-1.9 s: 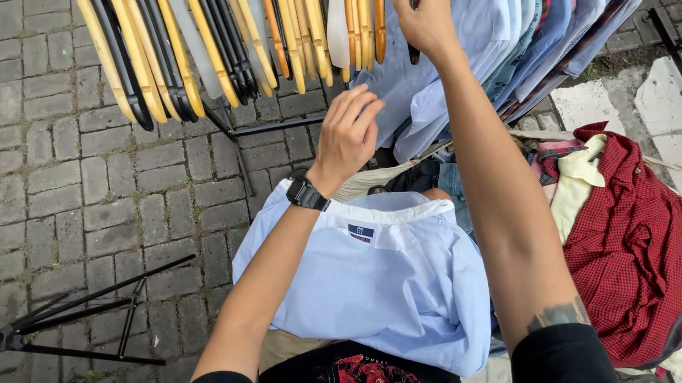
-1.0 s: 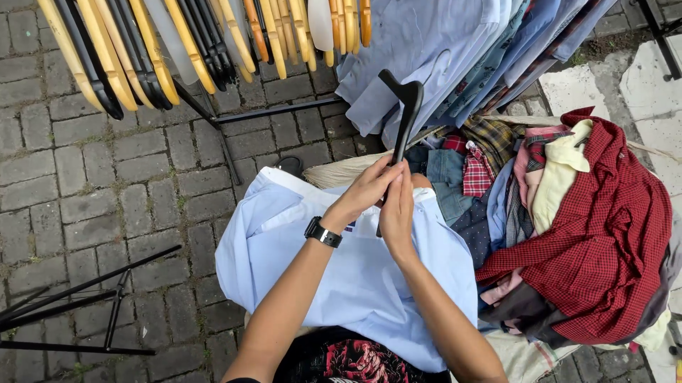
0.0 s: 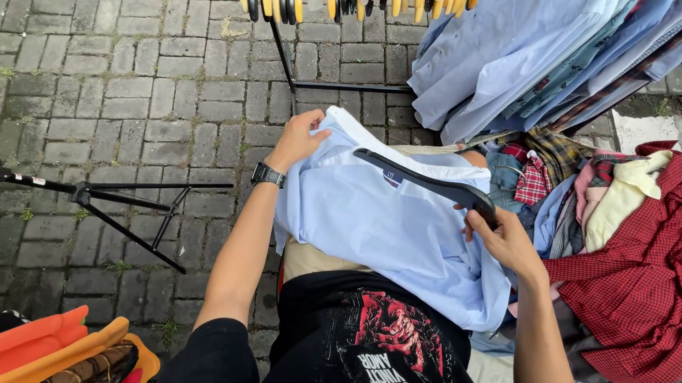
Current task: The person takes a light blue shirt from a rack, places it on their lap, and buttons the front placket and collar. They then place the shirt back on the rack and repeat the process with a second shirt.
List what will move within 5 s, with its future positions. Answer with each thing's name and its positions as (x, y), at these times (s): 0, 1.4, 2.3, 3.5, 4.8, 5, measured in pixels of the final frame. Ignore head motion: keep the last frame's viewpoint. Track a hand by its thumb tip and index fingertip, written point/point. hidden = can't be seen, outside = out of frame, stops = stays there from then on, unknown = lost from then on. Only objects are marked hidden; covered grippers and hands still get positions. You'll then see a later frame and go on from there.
light blue shirt: (386, 218) (381, 206) (379, 206) (400, 203) (390, 204) (394, 206)
black plastic hanger: (469, 198) (400, 173) (378, 152) (470, 136) (404, 145) (404, 145)
left hand: (329, 132)/(324, 128) (368, 193)/(349, 187) (363, 153)/(320, 159) (374, 195)/(376, 193) (381, 144)/(367, 131) (391, 185)/(372, 160)
right hand: (467, 208)/(467, 233) (386, 165)/(387, 164) (482, 134)/(489, 137) (483, 179)/(496, 184) (413, 197)/(414, 182) (428, 188)/(455, 173)

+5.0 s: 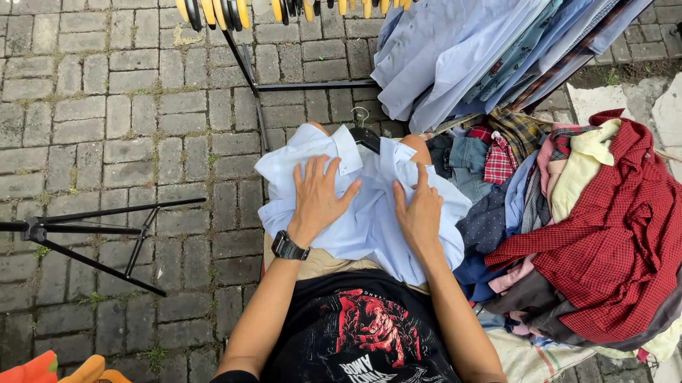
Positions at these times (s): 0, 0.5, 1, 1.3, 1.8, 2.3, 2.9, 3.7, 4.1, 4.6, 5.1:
light blue shirt: (368, 202) (365, 203) (367, 205) (366, 201) (362, 202) (363, 204) (363, 205) (360, 199) (357, 196) stops
left hand: (359, 184)/(338, 161) (327, 205)/(335, 195) (358, 228)/(333, 215) (354, 198)/(348, 194) (346, 176)/(339, 178) (354, 196)/(354, 192) (352, 196)/(354, 187) (353, 195)/(348, 175) (354, 196)/(347, 175) (349, 195)/(333, 171) (358, 201)/(330, 164)
right hand: (396, 184)/(421, 165) (370, 252)/(365, 239) (402, 170)/(412, 176) (400, 176)/(405, 167) (383, 191)/(387, 192) (370, 199)/(374, 200) (385, 187)/(388, 192) (367, 196)/(370, 196) (358, 197)/(362, 195) (359, 191)/(357, 193) (354, 198)/(356, 192)

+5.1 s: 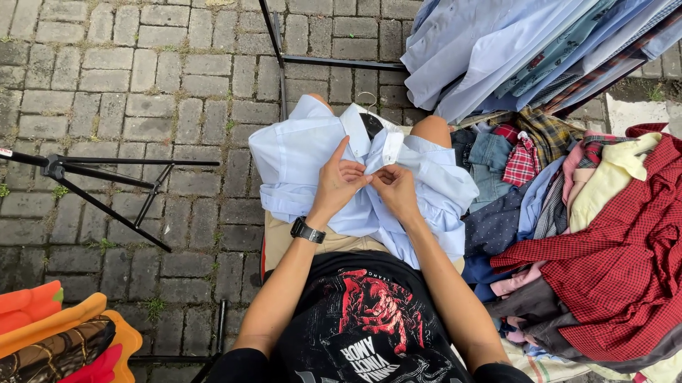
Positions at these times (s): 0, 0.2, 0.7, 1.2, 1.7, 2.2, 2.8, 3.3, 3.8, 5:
light blue shirt: (364, 173) (362, 172) (364, 172) (361, 173) (360, 177) (358, 175) (339, 175) (339, 173) (346, 177) (368, 177)
left hand: (370, 180)/(346, 139) (359, 172)/(349, 136) (357, 169)/(358, 146) (341, 208)/(334, 208) (337, 209)/(337, 216) (351, 201)/(347, 202) (332, 198)/(331, 198) (335, 197)/(336, 197) (343, 198)/(343, 199) (362, 200)/(362, 202)
right hand: (366, 178)/(369, 172) (364, 174)/(367, 171) (373, 171)/(373, 172) (377, 214)/(379, 210) (374, 217)/(373, 209) (369, 194)/(367, 196) (341, 198)/(342, 195) (343, 199)/(344, 198) (346, 200)/(350, 196) (368, 203)/(368, 207)

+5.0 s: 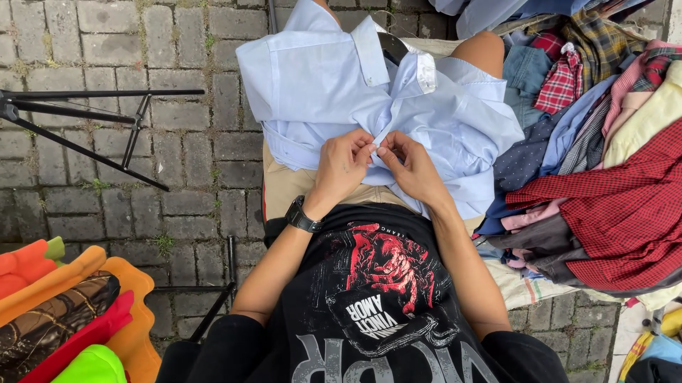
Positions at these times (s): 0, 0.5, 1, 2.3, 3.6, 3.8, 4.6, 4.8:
left hand: (374, 144)/(374, 146) (378, 148)/(378, 150) (372, 143)/(374, 150) (351, 180)/(352, 172) (365, 211)/(360, 197) (350, 205)/(350, 203) (364, 193)/(361, 191) (368, 188)/(367, 186)
right hand: (381, 147)/(380, 152) (379, 152)/(383, 154) (375, 151)/(378, 148) (388, 191)/(386, 165) (367, 199)/(367, 193) (369, 204)/(369, 195) (377, 194)/(376, 188) (378, 188)/(377, 181)

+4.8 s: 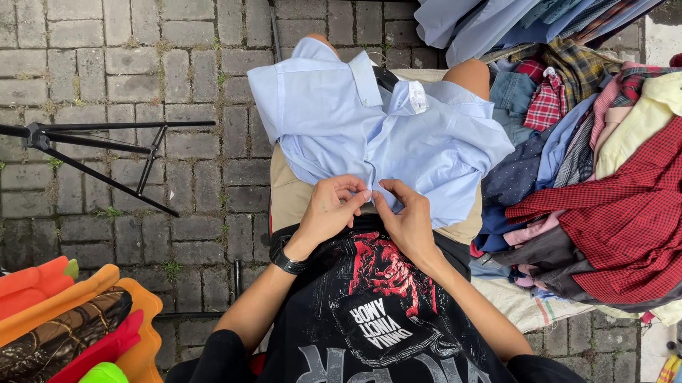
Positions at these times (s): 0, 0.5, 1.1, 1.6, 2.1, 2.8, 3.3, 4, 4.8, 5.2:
left hand: (368, 196)/(367, 194) (370, 189)/(369, 192) (373, 182)/(373, 188) (378, 190)/(376, 188) (374, 192)/(374, 191) (371, 179)/(369, 188) (355, 202)/(352, 194) (345, 218)/(344, 218) (338, 222)/(335, 228) (335, 216)/(333, 217)
right hand: (376, 194)/(376, 189) (376, 192)/(377, 188) (378, 193)/(381, 185) (381, 190)/(381, 183) (373, 199)/(378, 188) (375, 185)/(375, 184) (369, 204)/(367, 192) (423, 216)/(418, 214) (409, 238)/(407, 237) (408, 233)/(407, 232)

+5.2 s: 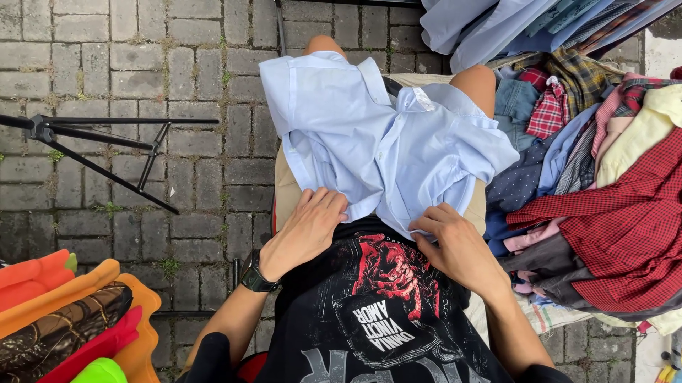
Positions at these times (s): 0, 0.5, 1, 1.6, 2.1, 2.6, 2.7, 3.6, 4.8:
left hand: (342, 217)/(339, 218) (379, 196)/(377, 199) (386, 203)/(381, 206) (387, 209)/(387, 206) (390, 209)/(391, 205) (382, 200)/(385, 197) (386, 198)/(386, 196) (388, 202)/(391, 201) (405, 220)/(398, 205)
right hand: (414, 236)/(413, 235) (405, 197)/(410, 199) (395, 201)/(405, 214) (395, 202)/(402, 211) (420, 213)/(435, 225) (396, 205)/(405, 212) (409, 196)/(415, 197) (392, 201)/(395, 205) (399, 209)/(407, 211)

